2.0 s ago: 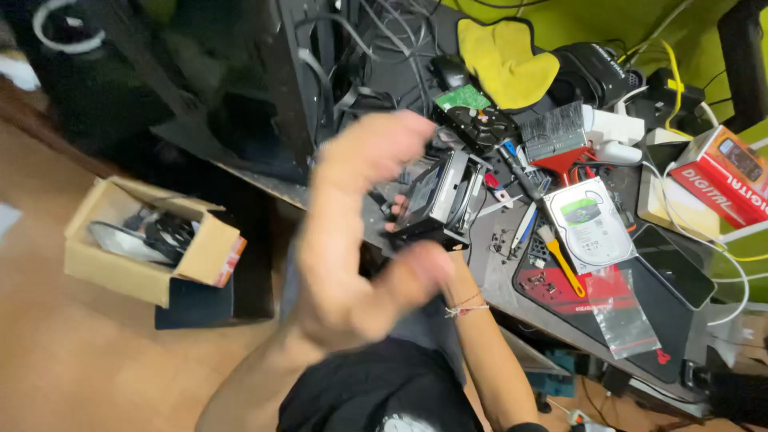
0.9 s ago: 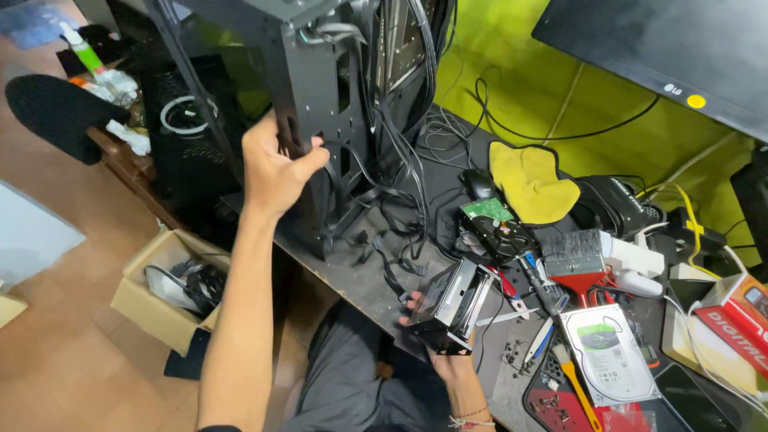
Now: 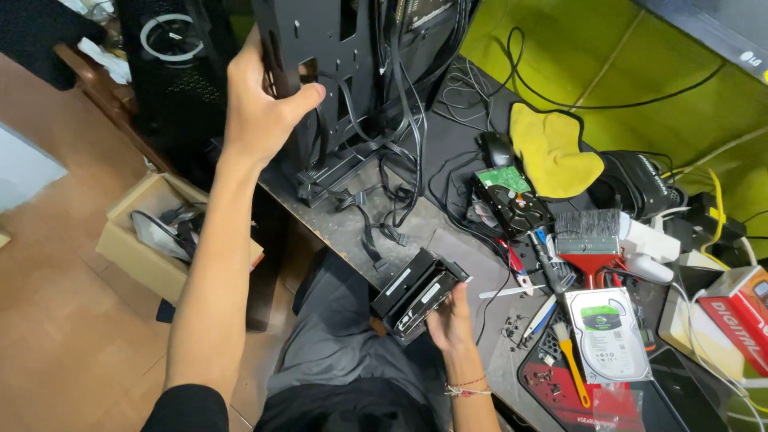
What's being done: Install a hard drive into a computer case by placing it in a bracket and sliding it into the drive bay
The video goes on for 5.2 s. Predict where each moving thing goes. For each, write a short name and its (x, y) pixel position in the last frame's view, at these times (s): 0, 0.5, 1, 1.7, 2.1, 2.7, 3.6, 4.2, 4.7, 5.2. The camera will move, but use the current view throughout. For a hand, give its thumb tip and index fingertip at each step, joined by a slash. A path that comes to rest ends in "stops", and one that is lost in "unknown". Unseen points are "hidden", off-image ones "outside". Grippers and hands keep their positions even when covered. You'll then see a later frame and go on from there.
black computer case: (330, 72) (333, 83) (337, 94) (351, 115) (340, 134) stops
black drive bracket with blue-label hard drive: (418, 295) (432, 281) (433, 280) (440, 277) (420, 269) (377, 299) (389, 276) (408, 216) (402, 223) (402, 229)
bundle of black power cables: (402, 156) (402, 156) (402, 156) (402, 156) (402, 156) (402, 156) (461, 193) stops
left hand: (323, 84)/(305, 47) (353, 123)/(328, 109) (337, 140)/(311, 115) (328, 132)/(292, 77) (410, 320)/(370, 259) (338, 261)/(342, 259) (460, 211)/(457, 181) (370, 251)/(353, 224) (442, 275)/(435, 268) (362, 202)/(358, 206)
right hand: (462, 282)/(432, 270) (474, 274)/(439, 259) (475, 273)/(441, 255) (481, 272)/(441, 257) (466, 279)/(426, 256) (420, 343)/(397, 279) (409, 273)/(387, 267) (412, 241)/(420, 185) (404, 260)/(408, 198) (412, 276)/(407, 214)

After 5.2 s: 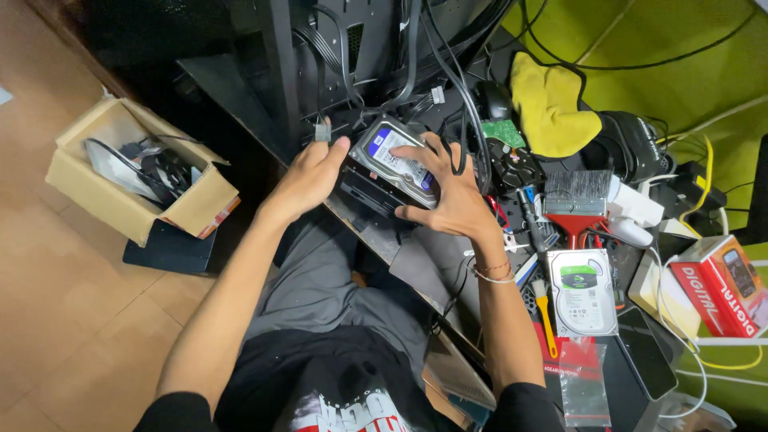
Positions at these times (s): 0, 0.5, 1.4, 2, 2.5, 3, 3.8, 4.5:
black drive bracket with blue-label hard drive: (390, 168) (399, 174) (368, 147) (356, 143) (352, 132) (356, 139) (356, 132) (342, 124)
left hand: (348, 136)/(343, 143) (405, 128)/(374, 97) (423, 170)/(383, 126) (381, 213)/(338, 164) (354, 208)/(325, 154) (349, 190)/(337, 163) (331, 167)/(329, 155) (302, 153)/(300, 153)
right hand: (398, 219)/(396, 153) (388, 217)/(394, 157) (371, 154)/(388, 122) (347, 183)/(365, 135) (332, 154)/(359, 109) (362, 187)/(364, 116) (370, 151)/(374, 114) (359, 138)/(373, 115)

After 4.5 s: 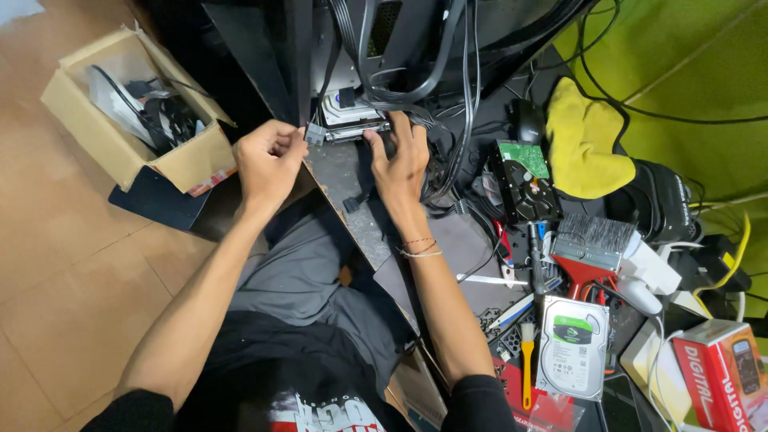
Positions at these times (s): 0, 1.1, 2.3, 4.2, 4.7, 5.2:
black drive bracket with blue-label hard drive: (354, 113) (303, 60) (302, 55) (308, 60) (296, 50) (306, 52)
left hand: (303, 134)/(302, 133) (243, 106)/(248, 58) (220, 107)/(243, 72) (230, 110)/(254, 104) (254, 126)/(280, 86) (264, 133)/(290, 78)
right hand: (369, 132)/(389, 110) (300, 122)/(357, 107) (308, 107)/(345, 104) (302, 115)/(356, 94) (298, 106)/(358, 84) (305, 103)/(356, 95)

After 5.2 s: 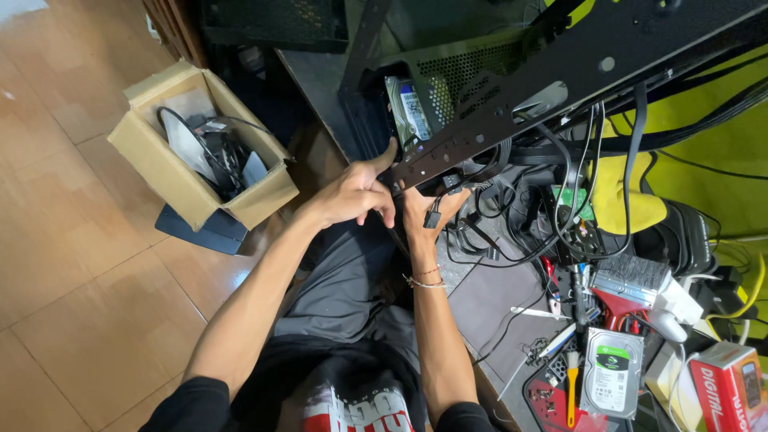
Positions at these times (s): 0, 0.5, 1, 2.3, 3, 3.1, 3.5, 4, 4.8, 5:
left hand: (386, 208)/(399, 149) (387, 208)/(402, 153) (388, 206)/(402, 153) (368, 154)/(373, 91) (376, 151)/(381, 85) (376, 153)/(382, 84) (370, 157)/(371, 89) (327, 170)/(341, 136) (340, 198)/(355, 175) (343, 201)/(354, 177)
right hand: (402, 164)/(450, 159) (405, 160)/(454, 156) (406, 163)/(455, 159) (401, 185)/(445, 174) (404, 181)/(445, 176) (406, 185)/(445, 180) (403, 185)/(442, 173) (399, 184)/(443, 169) (403, 180)/(445, 172) (412, 181)/(447, 178)

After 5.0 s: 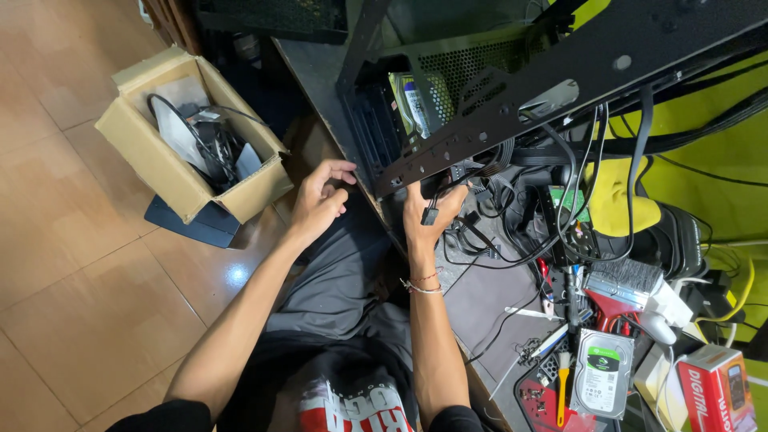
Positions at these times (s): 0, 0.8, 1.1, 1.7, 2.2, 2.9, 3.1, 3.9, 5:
black drive bracket with blue-label hard drive: (403, 113) (405, 116) (401, 118) (403, 118) (404, 114) (402, 114) (402, 113) (410, 125) (427, 169)
left hand: (340, 195)/(352, 171) (369, 149)/(378, 100) (356, 142)/(378, 86) (350, 141)/(381, 84) (351, 132)/(381, 70) (353, 130)/(377, 73) (360, 132)/(377, 74) (411, 123)/(396, 76) (405, 130)/(405, 104)
right hand: (410, 177)/(446, 175) (408, 168)/(456, 166) (403, 179)/(466, 164) (400, 180)/(469, 162) (403, 171)/(457, 157) (410, 163)/(449, 143) (407, 166)/(450, 148) (432, 195)/(456, 173) (434, 188)/(448, 181)

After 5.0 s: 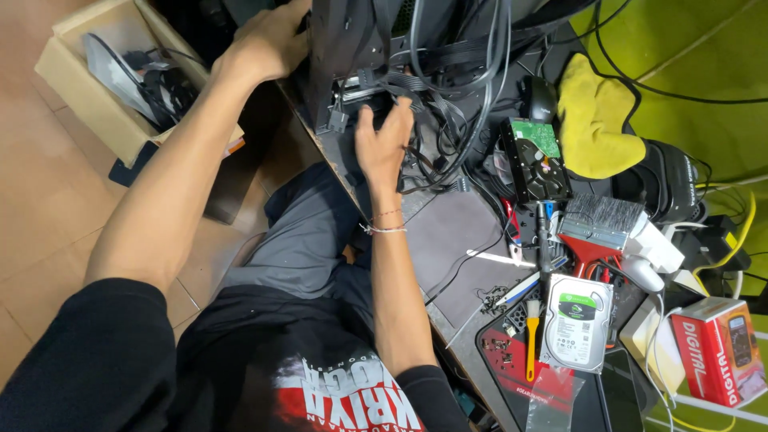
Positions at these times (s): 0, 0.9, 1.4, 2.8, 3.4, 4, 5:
black drive bracket with blue-label hard drive: (360, 86) (331, 26) (313, 15) (319, 12) (327, 47) stops
left hand: (318, 30)/(321, 6) (315, 20)/outside (242, 2)/outside outside (276, 3)/outside (302, 4)/(285, 13) (302, 30)/outside
right hand: (367, 107)/(386, 103) (325, 101)/(385, 115) (318, 84)/(331, 75) (311, 76)/(332, 73) (334, 108)/(348, 109) (338, 110)/(346, 120) (324, 110)/(346, 116)

